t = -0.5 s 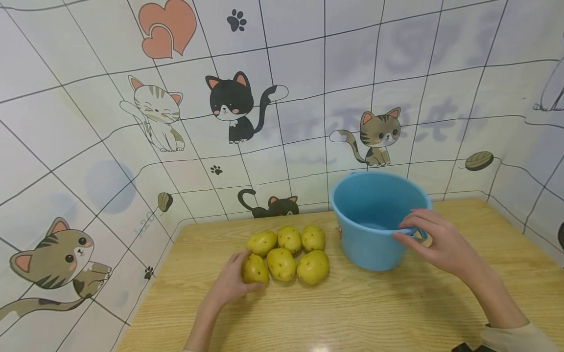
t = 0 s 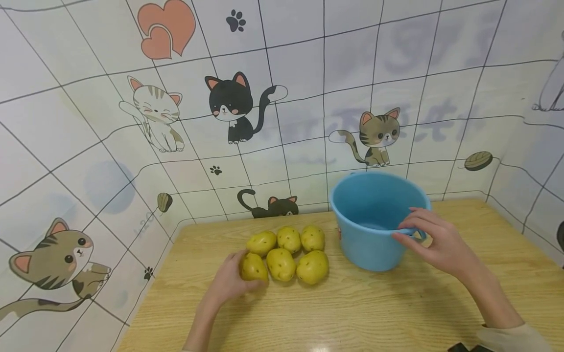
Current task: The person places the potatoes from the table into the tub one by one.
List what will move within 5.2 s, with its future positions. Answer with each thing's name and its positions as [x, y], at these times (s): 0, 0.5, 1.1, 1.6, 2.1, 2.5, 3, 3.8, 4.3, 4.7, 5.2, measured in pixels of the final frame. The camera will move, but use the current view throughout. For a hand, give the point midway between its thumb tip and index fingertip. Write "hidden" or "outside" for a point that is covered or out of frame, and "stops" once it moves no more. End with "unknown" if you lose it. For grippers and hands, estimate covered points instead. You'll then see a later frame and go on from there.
yellow potato: [253, 269] [254, 258] [264, 244] [273, 228] [287, 210] [301, 201] [325, 197] [345, 203] [369, 229] stops
left hand: [260, 267] [260, 254] [269, 241] [279, 225] [293, 208] [308, 197] [332, 191] [353, 200] [348, 200] [340, 203] [325, 209]

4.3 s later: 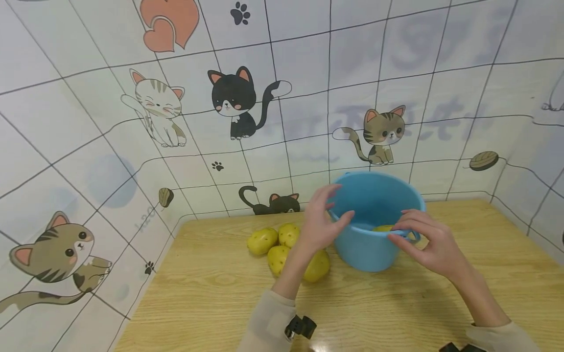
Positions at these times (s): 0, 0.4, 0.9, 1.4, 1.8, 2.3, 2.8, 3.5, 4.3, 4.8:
left hand: [351, 199] [343, 201] [328, 207] [312, 213] [297, 216] [280, 219] [268, 222] [263, 233] [263, 239] [260, 235]

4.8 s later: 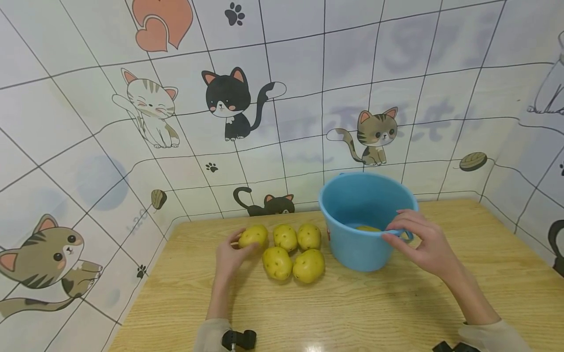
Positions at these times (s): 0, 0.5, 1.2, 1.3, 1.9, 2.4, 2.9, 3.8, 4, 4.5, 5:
yellow potato: [254, 238] [254, 227] [270, 216] [272, 214] [295, 208] [317, 204] [332, 202] [368, 225] stops
left hand: [255, 237] [255, 228] [270, 217] [272, 216] [296, 210] [316, 206] [333, 204] [334, 207] [330, 210] [320, 218] [307, 226]

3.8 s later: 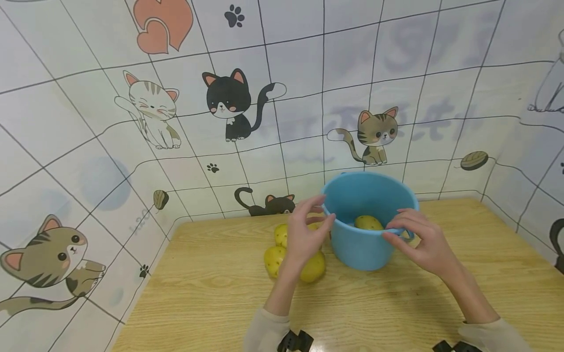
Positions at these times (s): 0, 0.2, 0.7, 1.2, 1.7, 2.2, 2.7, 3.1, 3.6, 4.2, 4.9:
left hand: [334, 207] [330, 210] [321, 218] [308, 226] [300, 233] [291, 243] [286, 251] [286, 254] [288, 261] [287, 261] [283, 248]

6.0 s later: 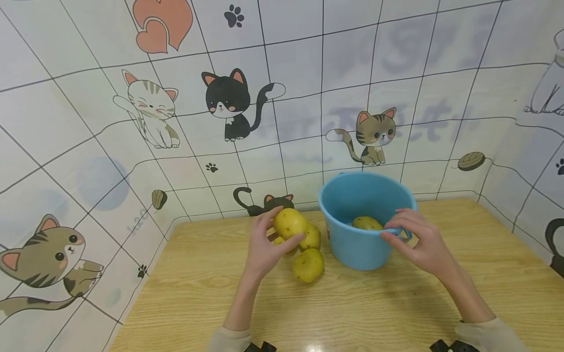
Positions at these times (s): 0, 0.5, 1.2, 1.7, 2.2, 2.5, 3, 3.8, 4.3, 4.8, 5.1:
yellow potato: [290, 224] [300, 217] [323, 205] [340, 205] [352, 211] [349, 224] stops
left hand: [296, 221] [305, 213] [328, 202] [346, 201] [350, 200] [350, 202] [341, 208] [318, 211] [301, 211] [293, 214] [291, 218]

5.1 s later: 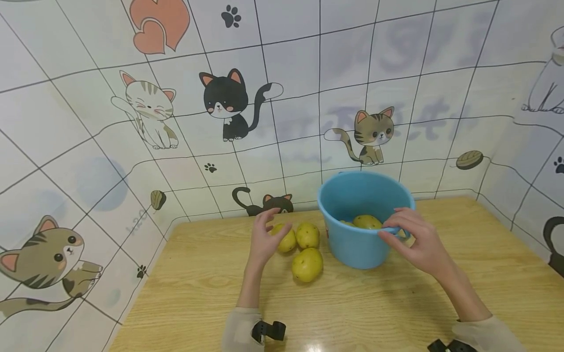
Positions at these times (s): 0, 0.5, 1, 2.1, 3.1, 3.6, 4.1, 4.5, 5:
yellow potato: [284, 238] [284, 238] [284, 238] [282, 236] [278, 221] [283, 211] [296, 205] [310, 204] [324, 205]
left hand: [289, 217] [287, 221] [290, 229] [290, 235] [283, 219] [287, 209] [301, 204] [317, 205] [333, 208]

